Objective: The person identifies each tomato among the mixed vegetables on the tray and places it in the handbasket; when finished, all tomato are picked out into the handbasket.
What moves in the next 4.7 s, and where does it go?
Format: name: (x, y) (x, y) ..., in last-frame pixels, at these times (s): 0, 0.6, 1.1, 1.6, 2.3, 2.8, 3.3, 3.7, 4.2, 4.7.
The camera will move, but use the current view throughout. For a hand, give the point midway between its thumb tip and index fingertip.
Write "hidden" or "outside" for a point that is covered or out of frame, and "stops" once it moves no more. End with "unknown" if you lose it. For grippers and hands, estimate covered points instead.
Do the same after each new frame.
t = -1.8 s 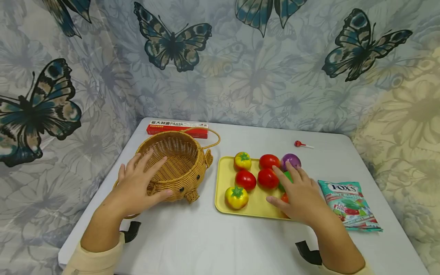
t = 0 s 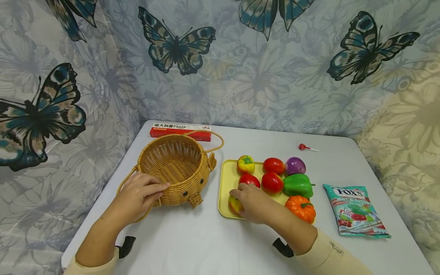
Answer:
yellow-red tomato: (236, 203) (241, 200) (242, 187) (227, 164) (192, 150) (180, 159) (165, 182) stops
right hand: (240, 206) (245, 203) (246, 190) (231, 164) (197, 148) (185, 158) (185, 164) (197, 157) (230, 153) (243, 159)

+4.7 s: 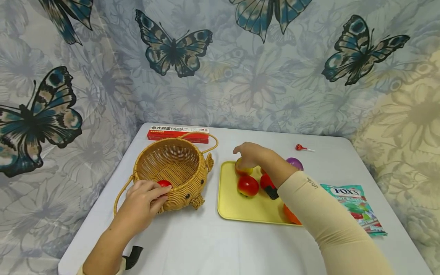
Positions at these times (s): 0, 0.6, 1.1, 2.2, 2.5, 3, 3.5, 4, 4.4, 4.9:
yellow-red tomato: (243, 167) (242, 167) (244, 162) (197, 149) (184, 156) (181, 168) (180, 164) (170, 169) stops
right hand: (242, 160) (245, 166) (246, 160) (202, 149) (188, 154) (183, 167) (187, 162) (223, 153) (253, 158) (267, 164)

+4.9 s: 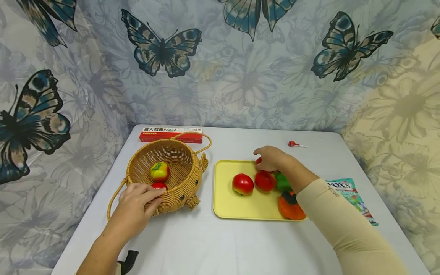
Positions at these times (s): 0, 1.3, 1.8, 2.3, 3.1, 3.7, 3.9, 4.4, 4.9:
red tomato: (263, 163) (259, 157) (241, 154) (216, 151) (177, 156) (174, 168) (177, 171) (181, 166) (181, 166)
right hand: (261, 161) (260, 156) (243, 152) (217, 149) (178, 157) (175, 167) (176, 166) (199, 163) (229, 172)

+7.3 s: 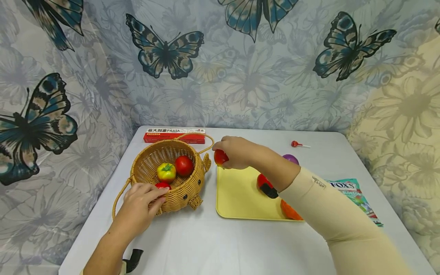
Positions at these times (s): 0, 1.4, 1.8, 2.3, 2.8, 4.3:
red tomato: (222, 157) (177, 169) (179, 181) stops
red tomato: (265, 183) (265, 183) (265, 183) (265, 183) (265, 183) (264, 173)
right hand: (223, 159) (178, 167) (187, 166) (221, 164) (253, 169) (267, 174)

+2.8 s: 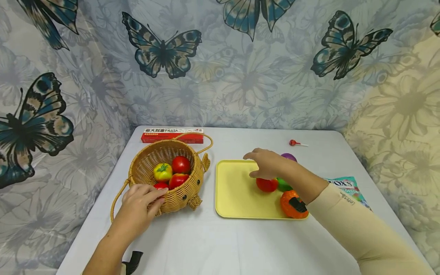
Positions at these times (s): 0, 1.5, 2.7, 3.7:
red tomato: (267, 183) (263, 173) (212, 153) (175, 171)
right hand: (252, 168) (266, 174) (214, 154) (176, 167)

